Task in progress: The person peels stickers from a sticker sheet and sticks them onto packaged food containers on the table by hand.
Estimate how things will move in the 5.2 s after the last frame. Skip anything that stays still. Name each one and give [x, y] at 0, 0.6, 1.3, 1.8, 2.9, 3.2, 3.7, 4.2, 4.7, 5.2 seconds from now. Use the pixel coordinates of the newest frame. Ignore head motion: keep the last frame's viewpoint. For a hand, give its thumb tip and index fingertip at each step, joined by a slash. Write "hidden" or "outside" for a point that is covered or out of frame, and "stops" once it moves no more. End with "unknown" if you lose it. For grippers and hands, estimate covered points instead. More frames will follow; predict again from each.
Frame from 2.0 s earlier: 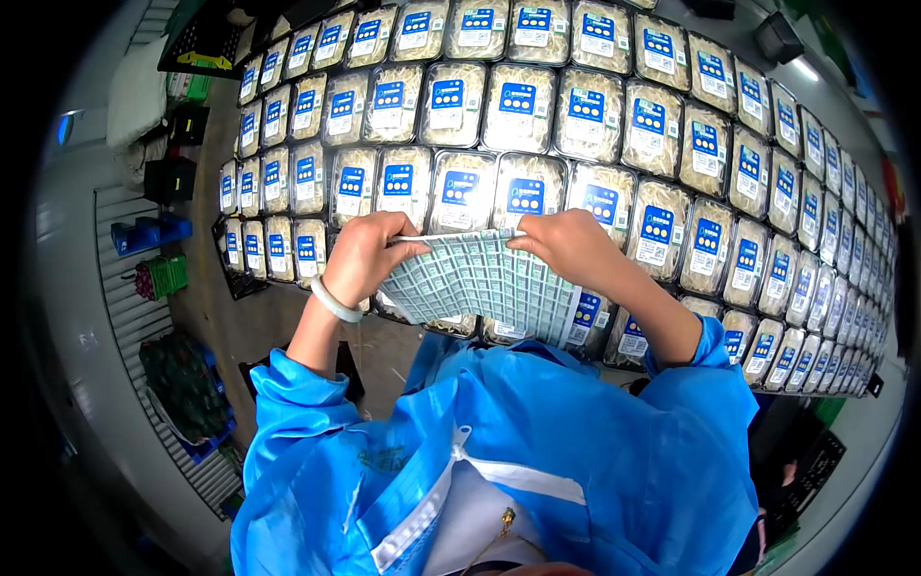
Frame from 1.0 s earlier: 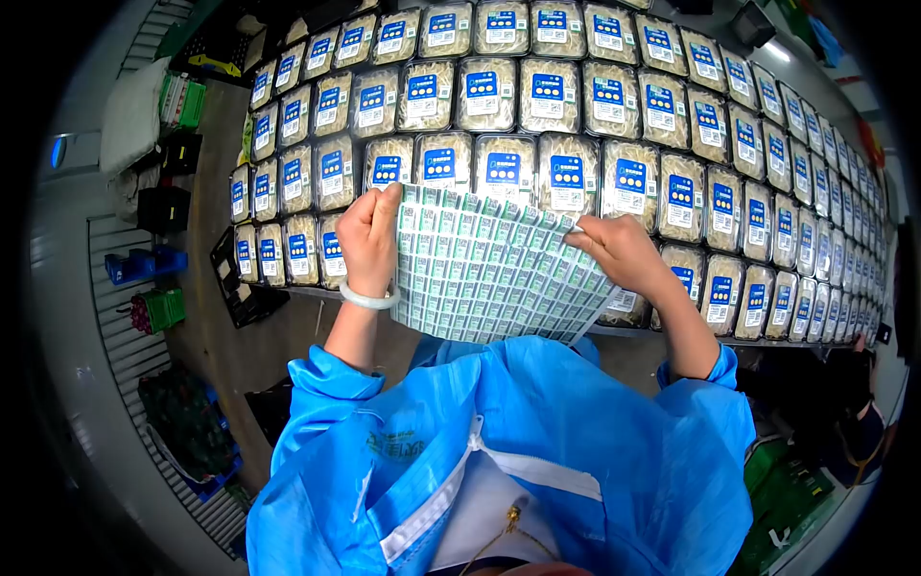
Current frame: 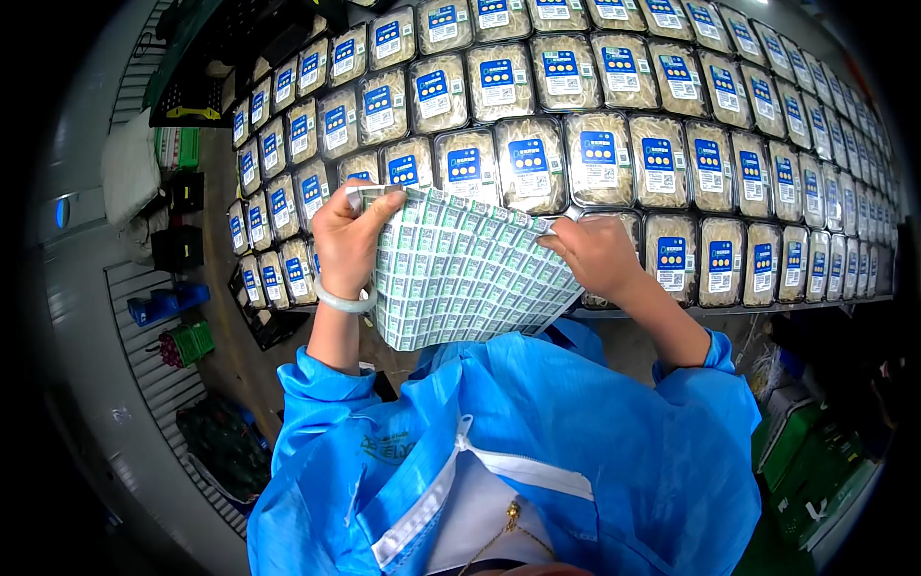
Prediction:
green and white sticker sheet: [463, 268] [482, 276] [487, 265] [513, 274] [474, 275] [466, 280] [444, 290] [423, 296] [406, 288] [411, 279]
strip of small green stickers: hidden hidden hidden [514, 189] [709, 153] [706, 150] [653, 140] [583, 123] [513, 129] hidden
left hand: [398, 197]/[394, 196] [428, 202]/[419, 203] [432, 193]/[422, 193] [439, 182]/[430, 185] [387, 209]/[381, 212] [381, 218]/[376, 227] [360, 244]/[353, 256] [344, 253]/[337, 266] [343, 248]/[339, 252] [375, 223]/[377, 220]
right hand: [536, 246]/[561, 240] [498, 225]/[502, 191] [509, 208]/[516, 161] [534, 217]/[536, 205] [711, 139]/[711, 134] [708, 142]/[722, 138] [659, 135]/[666, 117] [596, 124]/[599, 112] [519, 138]/[515, 122] [371, 227]/[365, 197]

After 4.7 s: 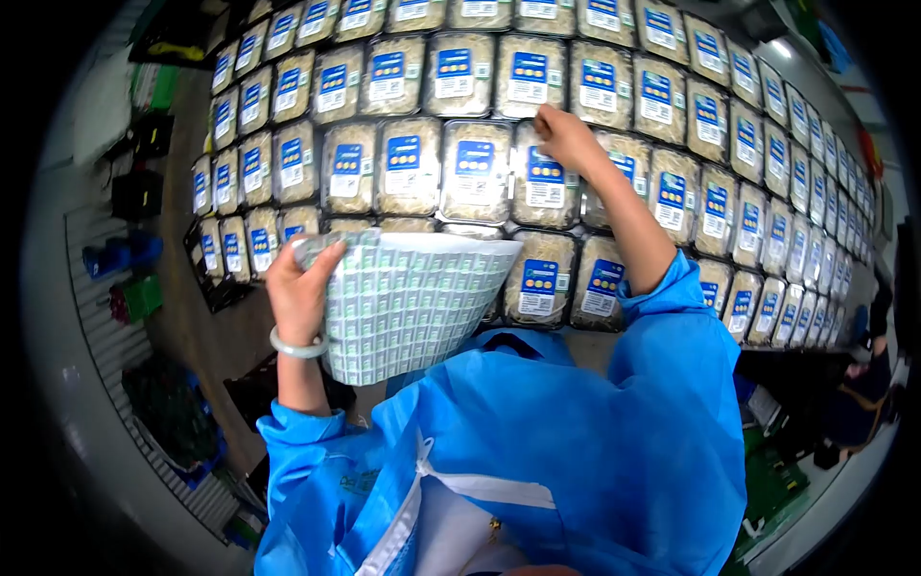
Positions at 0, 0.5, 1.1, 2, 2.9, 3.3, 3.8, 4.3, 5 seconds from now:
green and white sticker sheet: [409, 301] [431, 303] [560, 334] [535, 289] [494, 294] [474, 295] [444, 301] [436, 333] [334, 379]
strip of small green stickers: hidden hidden hidden [740, 303] [679, 284] [649, 267] [622, 256] hidden hidden
left hand: [338, 245]/[332, 248] [391, 227]/[393, 223] [537, 249]/[512, 247] [486, 231]/[475, 213] [430, 254]/[417, 257] [402, 264]/[391, 263] [368, 286]/[362, 283] [294, 310]/[306, 294] [311, 362]/[297, 352]
right hand: [542, 144]/[542, 126] [391, 236]/[388, 197] [583, 272]/[597, 262] [742, 294]/[745, 297] [679, 287]/[691, 280] [648, 266]/[662, 258] [618, 261]/[631, 246] [523, 288]/[545, 215] [340, 358]/[351, 347]

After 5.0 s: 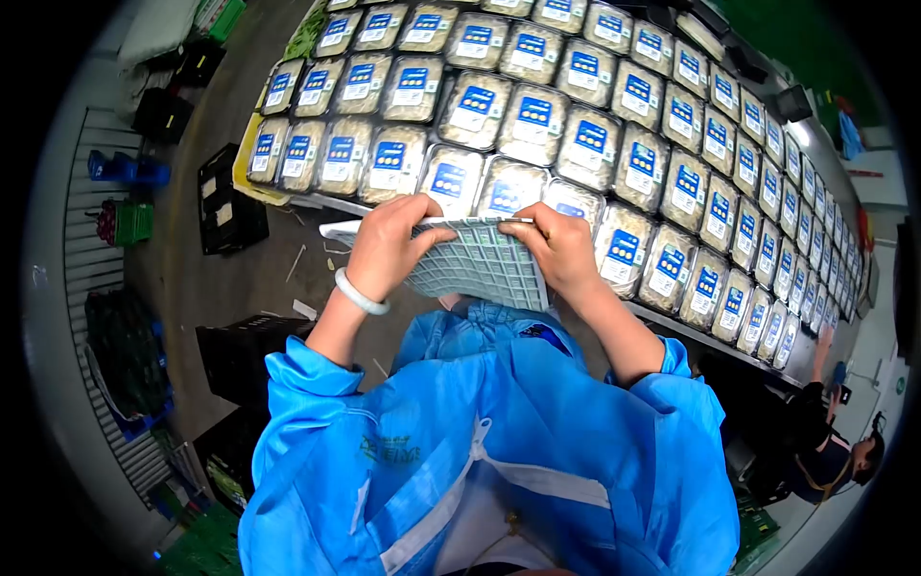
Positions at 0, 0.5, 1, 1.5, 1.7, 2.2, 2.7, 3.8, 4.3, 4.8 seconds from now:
green and white sticker sheet: [475, 259] [375, 302] [401, 263] [389, 199] [388, 200] [372, 196] [333, 196] [312, 186] [340, 146] [304, 140]
strip of small green stickers: hidden hidden [416, 199] [635, 256] [623, 247] [566, 212] [565, 199] hidden hidden hidden
left hand: [447, 235]/[438, 217] [356, 258]/[354, 245] [400, 210]/[397, 197] [359, 150]/[353, 148] [356, 154]/[351, 153] [337, 160]/[331, 157] [302, 167]/[298, 163] [293, 163]/[290, 157] [307, 126]/[311, 104] [290, 87]/[294, 88]
right hand: [505, 228]/[515, 223] [442, 260]/[462, 265] [447, 219]/[453, 211] [635, 242]/[639, 248] [624, 236]/[632, 244] [572, 205]/[581, 201] [561, 193]/[583, 195] [438, 136]/[454, 127] [378, 131]/[393, 125] [355, 121]/[378, 131]

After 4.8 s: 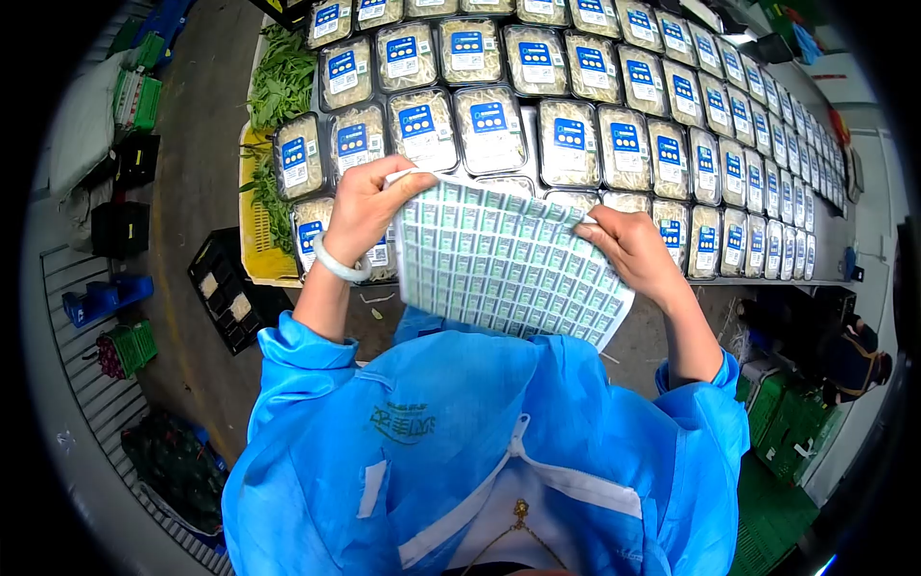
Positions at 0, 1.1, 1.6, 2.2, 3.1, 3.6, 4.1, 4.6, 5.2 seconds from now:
green and white sticker sheet: [504, 262] [567, 218] [590, 228] [593, 223] [609, 230] [533, 220] [515, 231] [470, 223] [408, 231]
strip of small green stickers: hidden hidden hidden hidden [595, 151] [684, 155] [672, 152] [628, 132] [567, 122]
left hand: [425, 182]/[426, 180] [497, 134]/[489, 138] [553, 159]/[548, 150] [540, 152]/[529, 147] [545, 148]/[537, 146] [460, 150]/[454, 153] [433, 172]/[427, 176] [386, 173]/[381, 174] [325, 195]/[322, 197]
right hand: [577, 231]/[598, 237] [626, 195]/[638, 196] [603, 187]/[597, 153] [626, 178]/[627, 127] [611, 168]/[619, 157] [685, 129]/[683, 134] [675, 140]/[683, 149] [632, 123]/[644, 121] [569, 116]/[578, 99]

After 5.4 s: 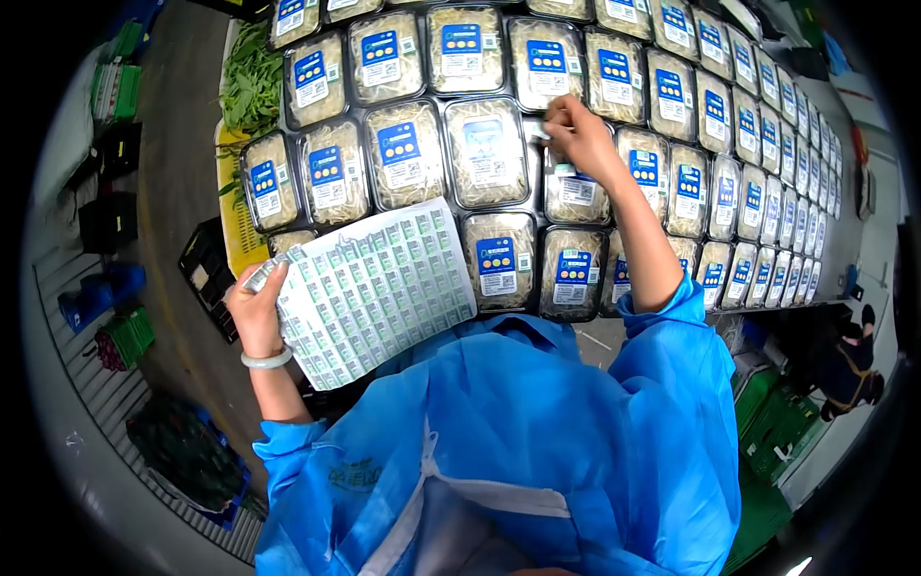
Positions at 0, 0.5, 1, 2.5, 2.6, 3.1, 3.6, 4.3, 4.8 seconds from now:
green and white sticker sheet: [374, 291] [369, 282] [425, 233] [492, 175] [499, 183] [477, 203] [470, 205] [476, 210] [481, 199]
strip of small green stickers: [537, 131] [495, 126] hidden hidden hidden hidden hidden hidden hidden
strip of small green stickers: hidden hidden hidden hidden hidden [621, 71] [668, 80] [718, 98] [682, 17]
left hand: [283, 265]/[280, 267] [288, 255]/[285, 257] [358, 176]/[354, 173] [437, 98]/[440, 106] [440, 96]/[445, 104] [396, 111]/[408, 132] [392, 115]/[404, 134] [402, 115]/[410, 135] [414, 116]/[420, 134]
right hand: [546, 126]/[553, 117] [491, 114]/[501, 94] [539, 37]/[533, 26] [468, 114]/[472, 72] [467, 113]/[465, 87] [614, 51]/[619, 57] [665, 64]/[670, 62] [716, 91]/[724, 87] [684, 14]/[693, 20]

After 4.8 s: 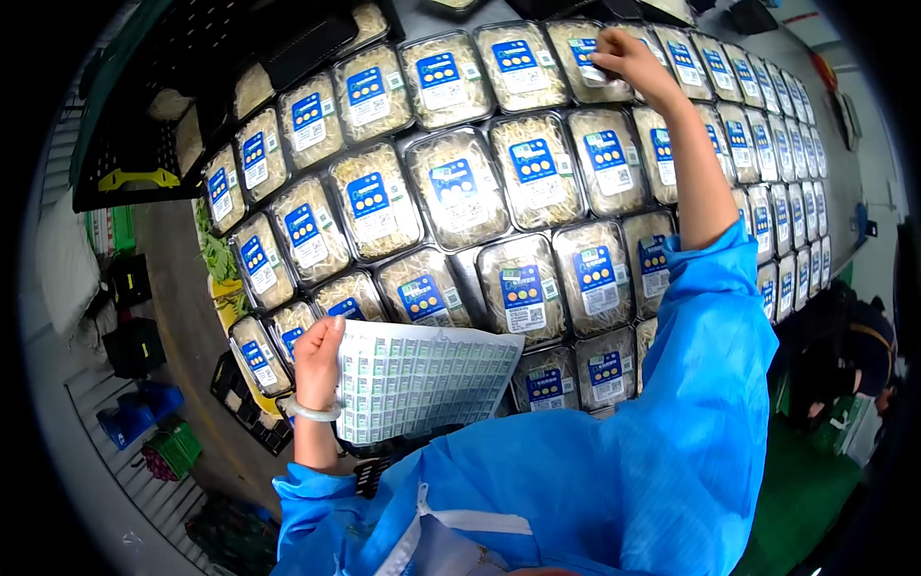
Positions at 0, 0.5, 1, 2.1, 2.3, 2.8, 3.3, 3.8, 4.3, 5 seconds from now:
green and white sticker sheet: [420, 379] [392, 369] [360, 350] [413, 467] [424, 495] [357, 497] [278, 488] [296, 424] [306, 406] [294, 402]
strip of small green stickers: hidden hidden hidden hidden hidden hidden [260, 452] [349, 142] [444, 68] [354, 73]
left hand: [338, 321]/[351, 333] [302, 325]/[318, 337] [249, 343]/[265, 336] [290, 481]/[275, 486] [392, 489]/[349, 483] [319, 478]/[314, 467] [261, 454]/[256, 441] [271, 398]/[269, 391] [287, 384]/[285, 377] [282, 384]/[279, 376]
right hand: [591, 55]/[604, 59] [501, 36]/[499, 26] [427, 261]/[416, 220] [451, 426]/[455, 399] [439, 457]/[447, 439] [380, 460]/[399, 451] [274, 458]/[271, 445] [329, 127]/[344, 125] [432, 60]/[460, 54] [337, 75]/[353, 54]

